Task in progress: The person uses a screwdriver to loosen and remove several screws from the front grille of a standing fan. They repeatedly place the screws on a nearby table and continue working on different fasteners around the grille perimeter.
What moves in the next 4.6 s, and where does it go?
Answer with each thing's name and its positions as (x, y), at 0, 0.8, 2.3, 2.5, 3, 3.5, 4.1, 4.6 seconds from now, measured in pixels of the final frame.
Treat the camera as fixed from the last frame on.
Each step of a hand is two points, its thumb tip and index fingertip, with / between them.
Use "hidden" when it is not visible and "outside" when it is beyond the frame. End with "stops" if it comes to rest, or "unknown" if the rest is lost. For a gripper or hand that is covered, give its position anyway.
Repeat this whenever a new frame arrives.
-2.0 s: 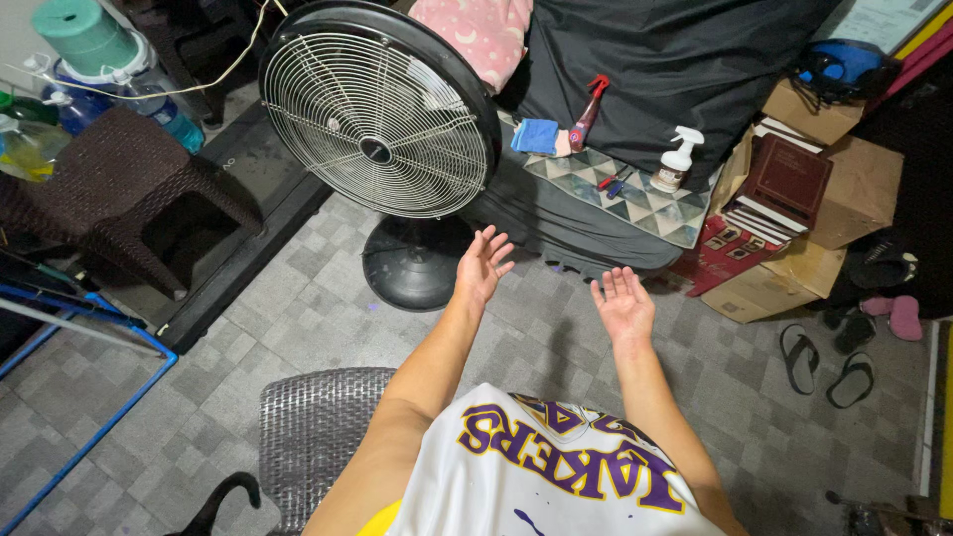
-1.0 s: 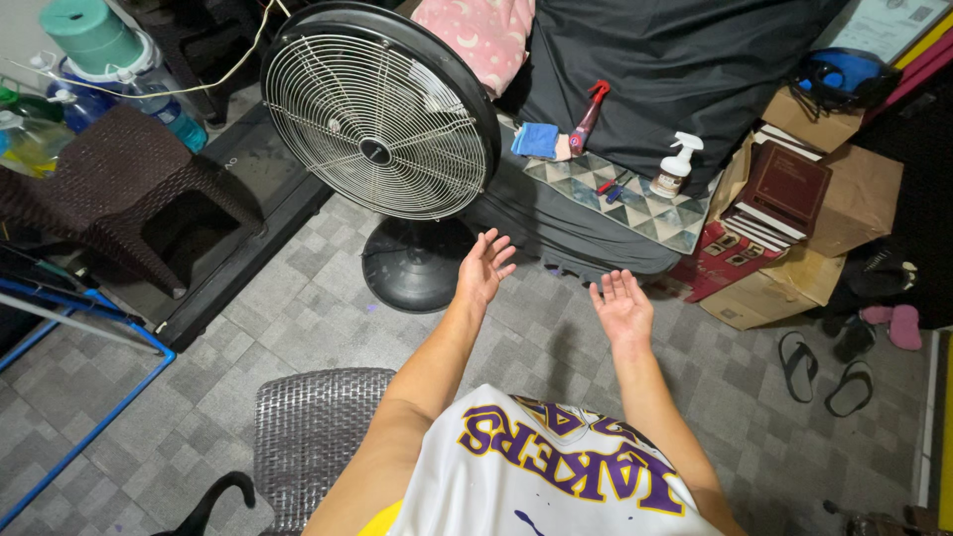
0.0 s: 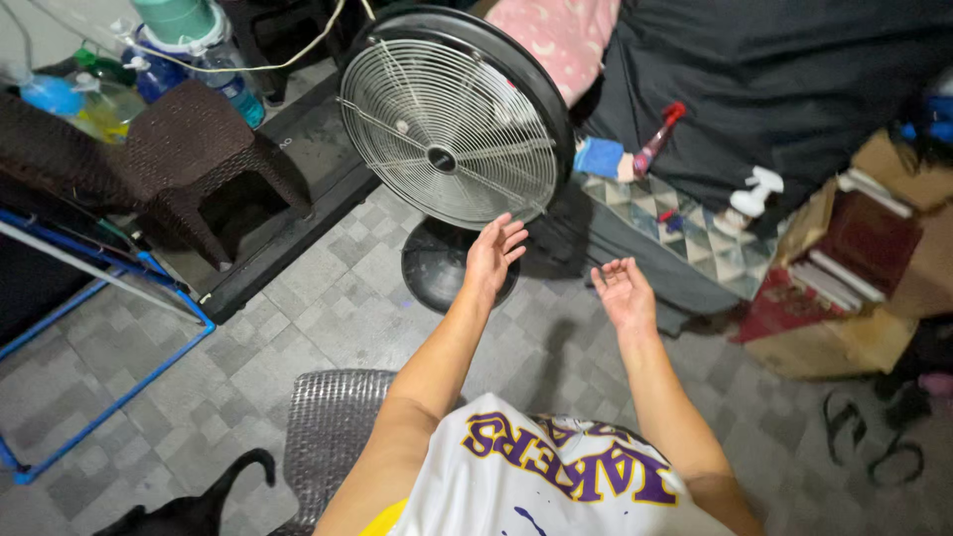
black standing fan: (445, 153) outside (352, 60) (367, 74) (406, 133) (398, 135) (400, 134) (418, 139)
left hand: (495, 224)/(507, 217) (322, 116)/(319, 114) (272, 88)/(295, 100) (275, 108)/(298, 114) (385, 187)/(401, 185) (406, 176)/(421, 172) (403, 173)/(420, 168) (390, 190)/(407, 182)
right hand: (632, 260)/(627, 263) (491, 78)/(512, 61) (553, 98)/(539, 105) (556, 100)/(539, 101) (536, 168)/(530, 157) (526, 162)/(528, 147) (534, 160)/(530, 146) (557, 172)/(548, 159)

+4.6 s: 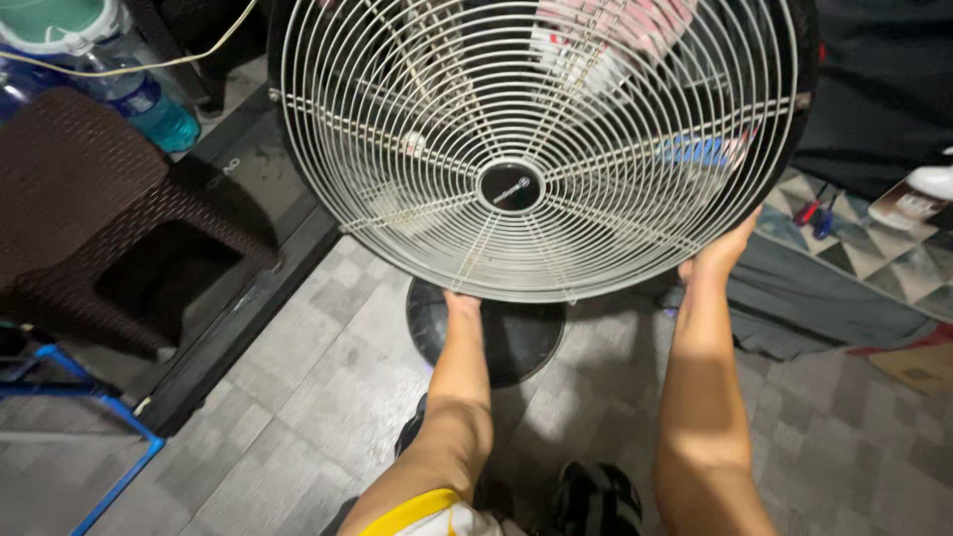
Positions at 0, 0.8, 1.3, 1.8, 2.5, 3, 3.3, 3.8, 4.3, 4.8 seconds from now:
black standing fan: (514, 179) (512, 183) (493, 204) (509, 218) (452, 258) stops
red-handled screwdriver: (812, 207) (812, 207) (812, 207) (812, 207) (812, 207) (812, 207) (812, 207) (837, 255) (888, 225) (874, 258)
left hand: (439, 250)/(464, 233) (429, 269)/(452, 251) (504, 319)/(540, 321) (710, 318)/(712, 317) (848, 326)/(841, 328) (900, 293)/(898, 289) (845, 271)/(831, 268) (842, 260)/(821, 260) (879, 236)/(880, 228) (870, 283)/(867, 285)
right hand: (760, 207)/(728, 182) (747, 219)/(715, 195) (736, 233)/(709, 211) (774, 263)/(731, 259) (894, 337)/(850, 339) (890, 295)/(870, 302) (868, 282)/(874, 282) (850, 265)/(854, 264) (897, 243)/(903, 240) (944, 223)/(917, 214)

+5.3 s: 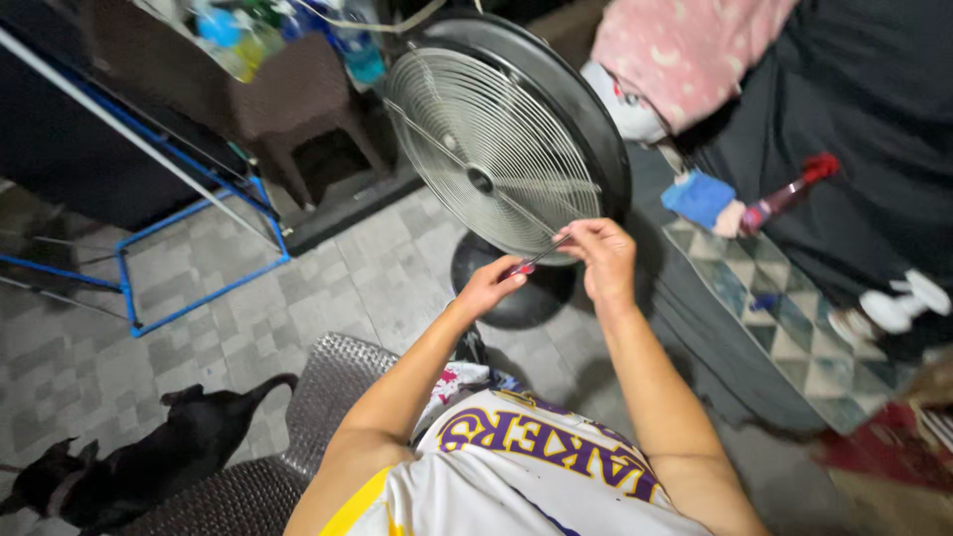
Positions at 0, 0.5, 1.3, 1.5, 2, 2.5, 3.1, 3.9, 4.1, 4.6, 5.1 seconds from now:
black standing fan: (491, 176) (491, 176) (495, 167) (493, 170) (479, 179) (473, 183) (468, 183) (462, 179) (463, 175) (472, 173) (444, 130)
red-handled screwdriver: (536, 259) (441, 168) (371, 123) (369, 116) (362, 121) (368, 112) (370, 111) (369, 106) (371, 104) (374, 84) (363, 67)
left hand: (524, 280)/(526, 267) (442, 196)/(442, 178) (365, 145)/(361, 128) (362, 139)/(361, 125) (359, 139)/(356, 122) (366, 133)/(359, 107) (368, 133)/(360, 107) (367, 127)/(359, 104) (369, 126)/(361, 102) (363, 108)/(359, 106) (360, 94)/(355, 90)
right hand: (579, 227)/(575, 227) (476, 118)/(469, 122) (447, 51)/(467, 0) (444, 61)/(447, 17) (441, 73)/(448, 40) (426, 73)/(430, 49) (420, 71)/(421, 46) (410, 64)/(421, 53) (414, 61)/(424, 45) (415, 52)/(427, 38) (401, 30)/(405, 10)

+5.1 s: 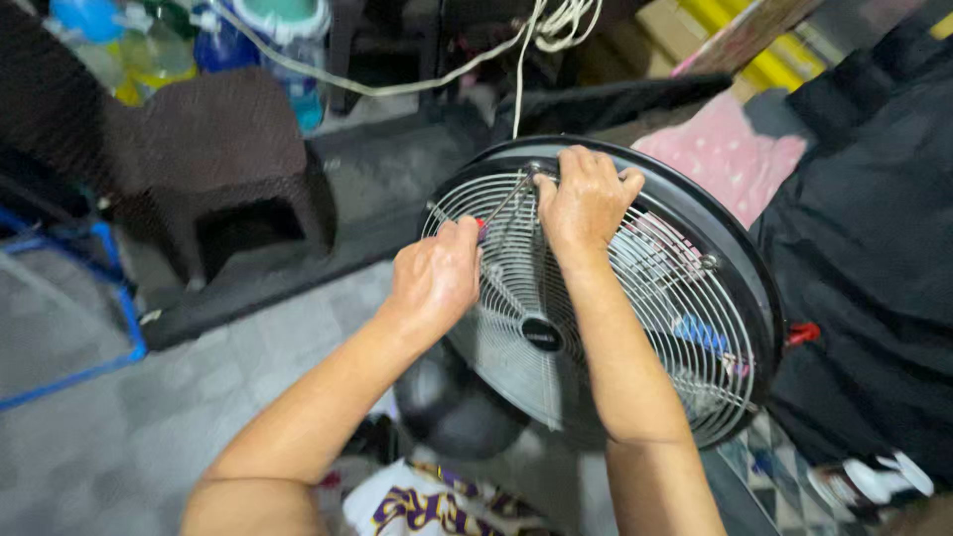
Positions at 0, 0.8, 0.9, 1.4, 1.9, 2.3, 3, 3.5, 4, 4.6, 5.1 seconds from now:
black standing fan: (558, 317) (555, 333) (553, 334) (560, 340) stops
red-handled screwdriver: (493, 217) (486, 250) (486, 248) (485, 238) stops
left hand: (473, 247)/(467, 238) (477, 273)/(457, 268) (478, 263)/(458, 271) (476, 237)/(457, 251) (477, 254)/(465, 242) (477, 258)/(459, 243) (471, 245)/(460, 224) (471, 253)/(455, 237) (470, 255)/(450, 240) (473, 247)/(452, 233) (477, 241)/(454, 234)
right hand: (537, 179)/(559, 165) (539, 210)/(555, 193) (538, 211)/(552, 194) (508, 231)/(510, 237) (509, 218)/(499, 215) (511, 214)/(503, 210) (522, 205)/(513, 199) (525, 210)/(519, 203) stops

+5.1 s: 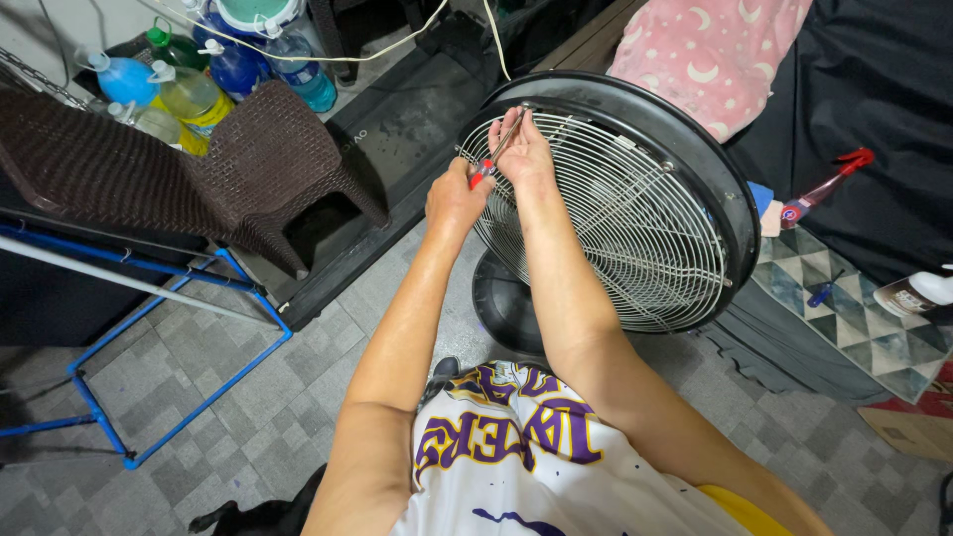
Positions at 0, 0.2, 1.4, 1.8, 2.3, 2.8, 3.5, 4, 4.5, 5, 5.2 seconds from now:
red-handled screwdriver: (493, 159) (493, 157) (483, 111) (507, 77) (517, 73) (513, 77) (515, 93) (620, 159) (792, 282) (862, 380) (866, 375)
small metal screw: (526, 109) (526, 109) (526, 109) (522, 112) (523, 116) (516, 119) (527, 129) (618, 189) (761, 301) (814, 383) (830, 385)
left hand: (491, 177)/(471, 175) (476, 162)/(471, 184) (490, 133)/(486, 141) (517, 109)/(503, 107) (523, 112)/(505, 97) (515, 115)/(498, 102) (524, 133)/(522, 118) (618, 195)/(617, 178) (772, 309)/(776, 298) (843, 397)/(841, 386) (849, 394)/(848, 384)
right hand: (529, 111)/(523, 111) (529, 112)/(524, 111) (526, 118)/(522, 117) (527, 117)/(515, 113) (522, 121)/(513, 121) (514, 126)/(506, 127) (530, 138)/(525, 133) (624, 199)/(619, 191) (771, 315)/(765, 307) (836, 396)/(828, 387) (850, 398)/(845, 394)

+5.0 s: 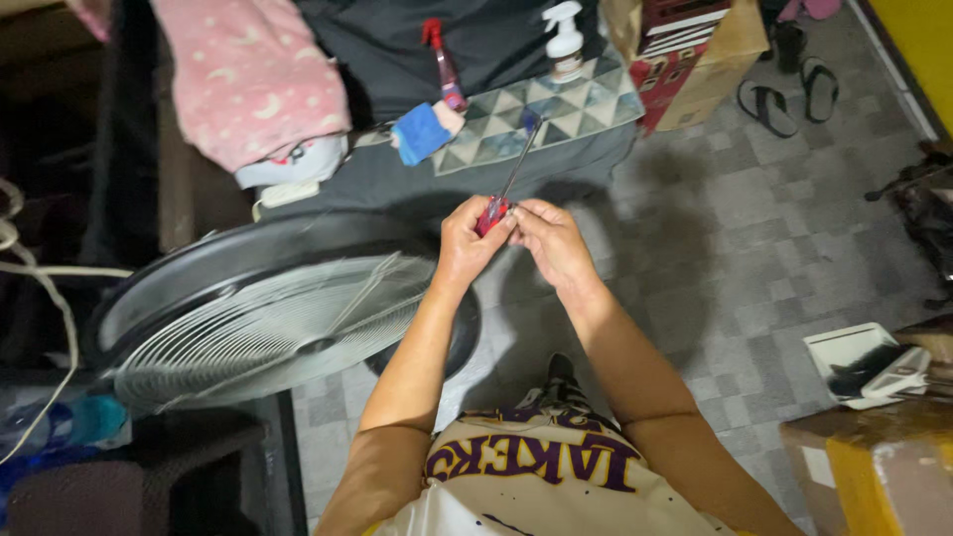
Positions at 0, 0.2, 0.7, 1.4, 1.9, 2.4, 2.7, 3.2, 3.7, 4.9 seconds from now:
black standing fan: (305, 331) (305, 331) (305, 331) (305, 331) (305, 331) (305, 331) (305, 331) (305, 331) (305, 331) (279, 276)
red-handled screwdriver: (505, 194) (520, 174) (542, 130) (527, 136) (542, 126) (535, 127) (543, 137) (553, 143) (327, 257) (254, 281)
small metal screw: (512, 211) (527, 195) (555, 150) (540, 153) (558, 155) (562, 144) hidden hidden hidden hidden
left hand: (510, 217)/(503, 210) (527, 196)/(520, 191) (557, 149)/(556, 151) (538, 149)/(540, 151) (549, 135)/(548, 141) (543, 140)/(540, 142) (552, 147)/(548, 146) (565, 154)/(559, 152) (358, 265)/(332, 267) (277, 296)/(258, 296)
right hand: (521, 209)/(512, 210) (538, 192)/(533, 193) (563, 139)/(563, 131) (542, 147)/(543, 140) (558, 144)/(557, 140) (564, 142)/(562, 132) (561, 146)/(562, 136) (561, 152)/(558, 146) (344, 198)/(337, 193) (234, 213)/(228, 200)

